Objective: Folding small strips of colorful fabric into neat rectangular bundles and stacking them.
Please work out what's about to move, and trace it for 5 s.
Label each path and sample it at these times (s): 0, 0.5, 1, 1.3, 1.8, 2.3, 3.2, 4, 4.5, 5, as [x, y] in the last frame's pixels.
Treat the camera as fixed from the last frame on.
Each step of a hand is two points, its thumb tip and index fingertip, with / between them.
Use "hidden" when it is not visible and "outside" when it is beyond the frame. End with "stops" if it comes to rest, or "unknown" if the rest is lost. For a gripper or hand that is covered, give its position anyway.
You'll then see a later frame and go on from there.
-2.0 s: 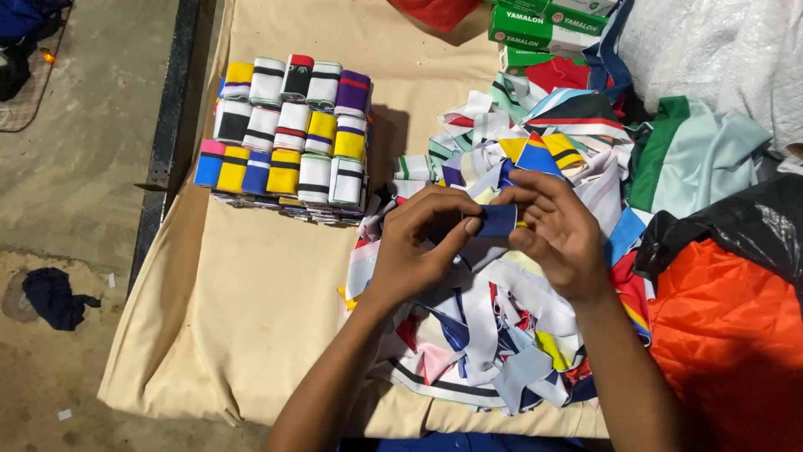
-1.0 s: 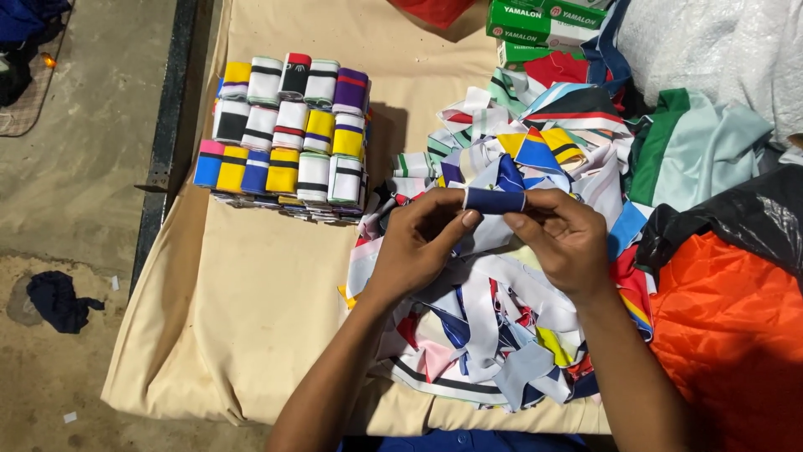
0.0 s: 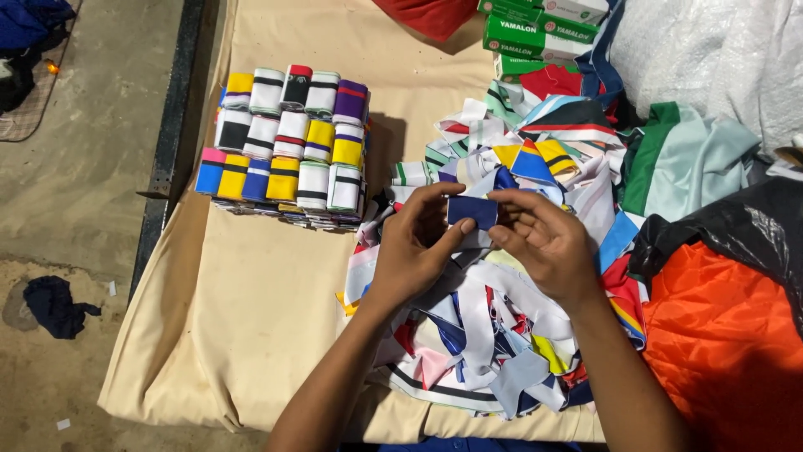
navy blue fabric strip roll with pale underside: [472, 212] [473, 212] [480, 205] [477, 224] [482, 217] [483, 231] [480, 219] [487, 220] [477, 214] [473, 215]
left hand: [467, 222]/[458, 187] [468, 221]/[459, 181] [462, 222]/[454, 181] [450, 212]/[452, 178] [469, 220]/[472, 205] [464, 225]/[476, 210] [466, 228]/[474, 207] [471, 222]/[480, 212] [475, 225]/[474, 213] [461, 218]/[464, 215]
right hand: [493, 233]/[493, 196] [494, 229]/[494, 192] [495, 218]/[493, 219] [510, 221]/[495, 211] [501, 238]/[501, 186] [511, 223]/[501, 211] [493, 232]/[486, 207] [500, 233]/[488, 199] [492, 228]/[489, 214] [486, 234]/[481, 218]

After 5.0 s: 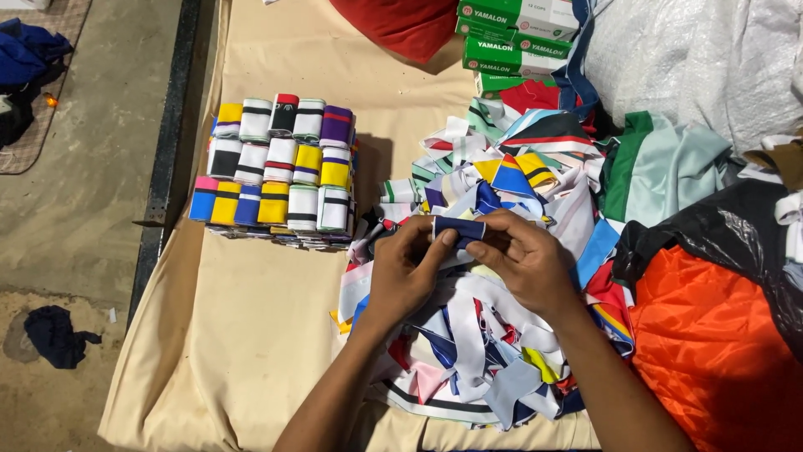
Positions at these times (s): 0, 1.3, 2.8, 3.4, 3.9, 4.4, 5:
navy blue fabric strip roll with pale underside: [459, 229] [460, 227] [463, 245] [470, 233] [466, 238] [457, 227] [573, 189]
left hand: [447, 232]/[450, 228] [448, 233]/[446, 209] [452, 244]/[449, 230] [451, 241]/[449, 229] [452, 240]/[454, 218] [451, 236]/[451, 214] [481, 285]/[469, 293]
right hand: [473, 246]/[468, 231] [490, 238]/[481, 196] [484, 255]/[474, 225] [483, 251]/[474, 238] [501, 245]/[481, 223] [482, 238]/[478, 217] [582, 204]/[598, 193]

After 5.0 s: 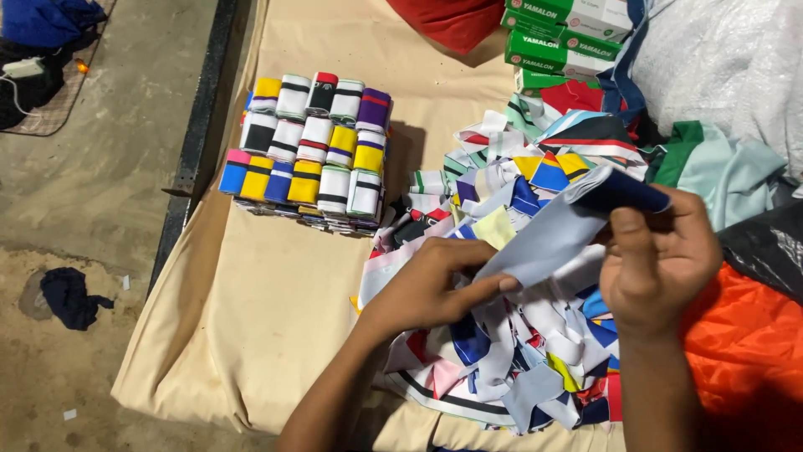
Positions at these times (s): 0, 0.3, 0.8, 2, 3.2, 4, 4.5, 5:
navy blue fabric strip roll with pale underside: [617, 193] [636, 170] [655, 153] [526, 212] [499, 230] [508, 240] [507, 246] [511, 236]
left hand: [513, 282]/[497, 290] [526, 371]/[536, 358] [497, 382]/[541, 398] [519, 243]/[515, 208] [493, 234]/[490, 203] [489, 243]/[499, 224] [502, 250]/[500, 232] [494, 250]/[497, 227]
right hand: [624, 211]/[640, 202] [638, 193]/[647, 181] [659, 175]/[664, 176] [541, 222]/[542, 207] [524, 249]/[531, 193] [524, 244]/[519, 226] [533, 255]/[517, 231] [523, 249]/[521, 235]

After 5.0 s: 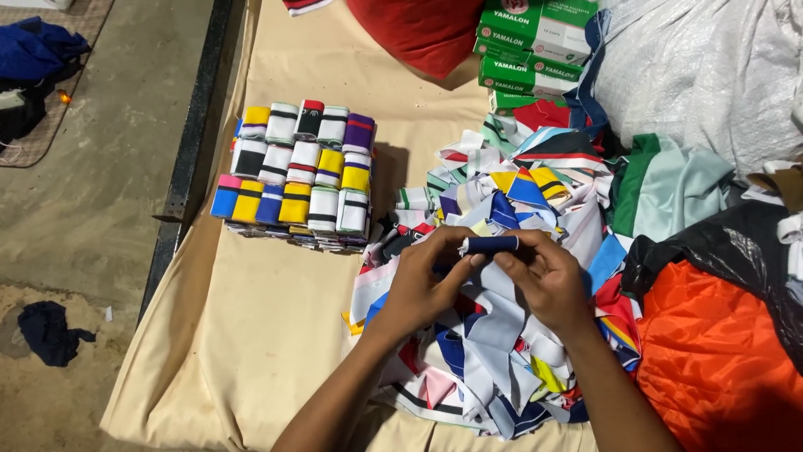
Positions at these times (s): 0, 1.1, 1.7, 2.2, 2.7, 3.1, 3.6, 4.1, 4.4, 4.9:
left hand: [474, 258]/[476, 236] [489, 268]/[477, 213] [472, 254]/[478, 235] [471, 255]/[466, 221] [470, 250]/[474, 234] [473, 256]/[473, 222] [471, 249]/[469, 234] [467, 256]/[470, 231] [469, 258]/[469, 220] [466, 250]/[469, 231]
right hand: [502, 256]/[499, 243] [494, 261]/[484, 246] [496, 258]/[490, 239] [496, 266]/[491, 226] [494, 263]/[492, 242] [505, 258]/[491, 230] [490, 260]/[487, 240] [499, 257]/[493, 239] [507, 262]/[491, 226] [493, 259]/[492, 232]

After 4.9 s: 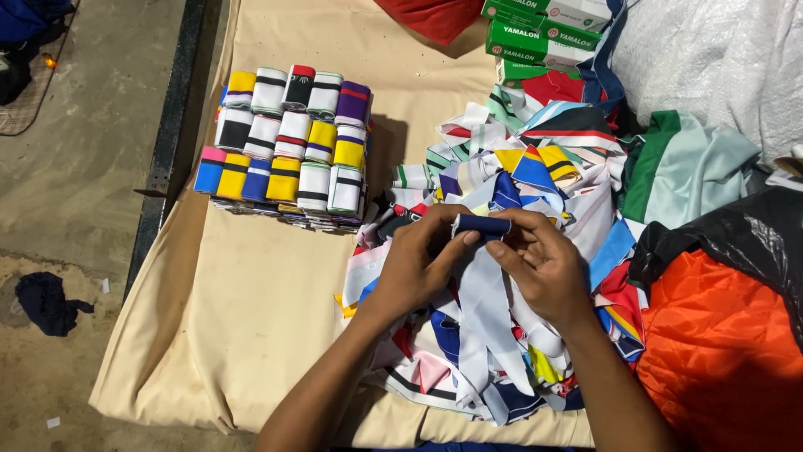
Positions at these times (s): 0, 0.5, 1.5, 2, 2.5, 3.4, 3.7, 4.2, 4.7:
left hand: [470, 235]/[474, 215] [476, 238]/[474, 206] [480, 251]/[477, 225] [470, 242]/[478, 222] [469, 245]/[478, 227] [479, 246]/[478, 224] stops
right hand: [499, 245]/[499, 217] [501, 251]/[499, 213] [506, 242]/[500, 224] [501, 246]/[493, 231] [505, 241]/[494, 232] [494, 243]/[497, 225] [498, 240]/[491, 224] [499, 244]/[491, 232] [499, 244]/[495, 229]

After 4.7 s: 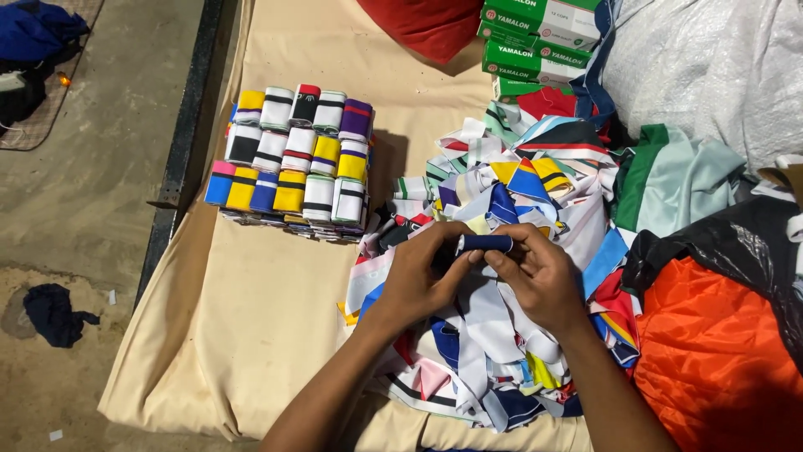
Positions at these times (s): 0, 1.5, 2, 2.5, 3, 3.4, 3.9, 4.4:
right hand: [494, 253]/[490, 238] [514, 267]/[499, 241] [500, 250]/[500, 226] [502, 253]/[503, 233] [510, 260]/[501, 235] [499, 254]/[495, 233] stops

